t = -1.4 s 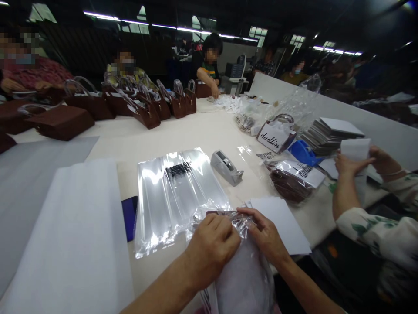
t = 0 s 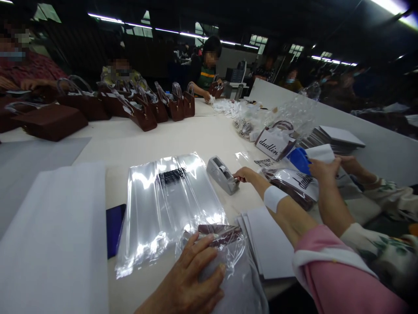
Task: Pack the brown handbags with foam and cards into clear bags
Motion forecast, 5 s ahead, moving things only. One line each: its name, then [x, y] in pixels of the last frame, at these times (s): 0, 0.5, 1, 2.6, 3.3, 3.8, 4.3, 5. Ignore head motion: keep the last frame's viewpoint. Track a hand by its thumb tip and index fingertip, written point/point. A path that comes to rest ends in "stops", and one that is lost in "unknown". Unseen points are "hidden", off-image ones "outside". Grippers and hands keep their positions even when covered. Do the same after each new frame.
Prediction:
brown handbag in clear bag with dudlin card: [225, 273] [223, 271] [222, 288] outside [223, 306] [202, 284] [189, 277] [171, 294]
left hand: [217, 288]/[224, 273] [213, 285]/[220, 272] [211, 286]/[220, 274] [218, 291]/[232, 274] outside/[219, 297] [161, 311]/[181, 240] [188, 312]/[177, 271] outside

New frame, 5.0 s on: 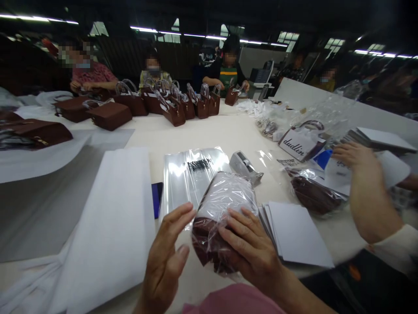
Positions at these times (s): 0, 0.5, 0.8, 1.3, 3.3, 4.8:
brown handbag in clear bag with dudlin card: [224, 222] [229, 220] [231, 220] [236, 220] [237, 209] [244, 225]
left hand: [191, 250]/[199, 218] [213, 236]/[221, 235] [218, 233]/[222, 234] [221, 231]/[224, 237] [225, 215]/[220, 226] [249, 258]/[246, 236]
right hand: [227, 248]/[219, 232] [232, 245]/[237, 214] [236, 231]/[234, 234] [239, 235]/[244, 246] [266, 177]/[267, 181] [249, 227]/[244, 211]

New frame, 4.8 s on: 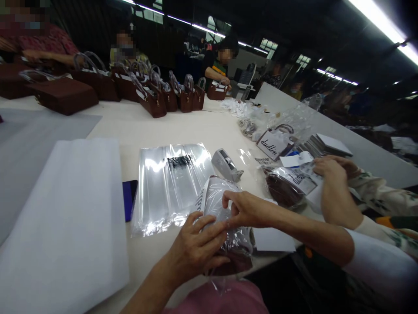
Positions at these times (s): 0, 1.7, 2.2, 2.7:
brown handbag in clear bag with dudlin card: [225, 225] [164, 209] [201, 224] [203, 227]
left hand: [230, 260]/[227, 237] [108, 214]/[125, 209] unknown

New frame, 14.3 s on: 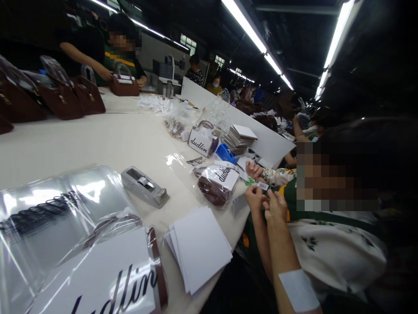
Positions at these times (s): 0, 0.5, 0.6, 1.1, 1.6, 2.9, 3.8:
brown handbag in clear bag with dudlin card: hidden hidden hidden [95, 313] outside outside outside
right hand: [269, 190]/[270, 192] [253, 205]/[252, 200] [225, 229]/[222, 224] outside outside outside outside

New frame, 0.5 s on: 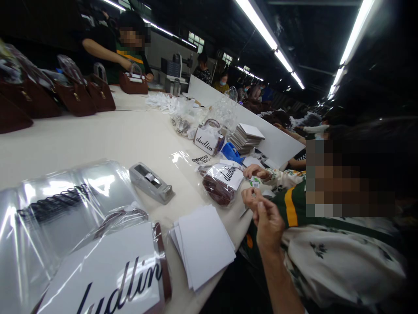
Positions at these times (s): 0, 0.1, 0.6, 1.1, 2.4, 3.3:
brown handbag in clear bag with dudlin card: hidden hidden [104, 300] [103, 311] [99, 310] [102, 307]
right hand: [260, 205]/[258, 200] [230, 228]/[227, 222] outside outside outside outside

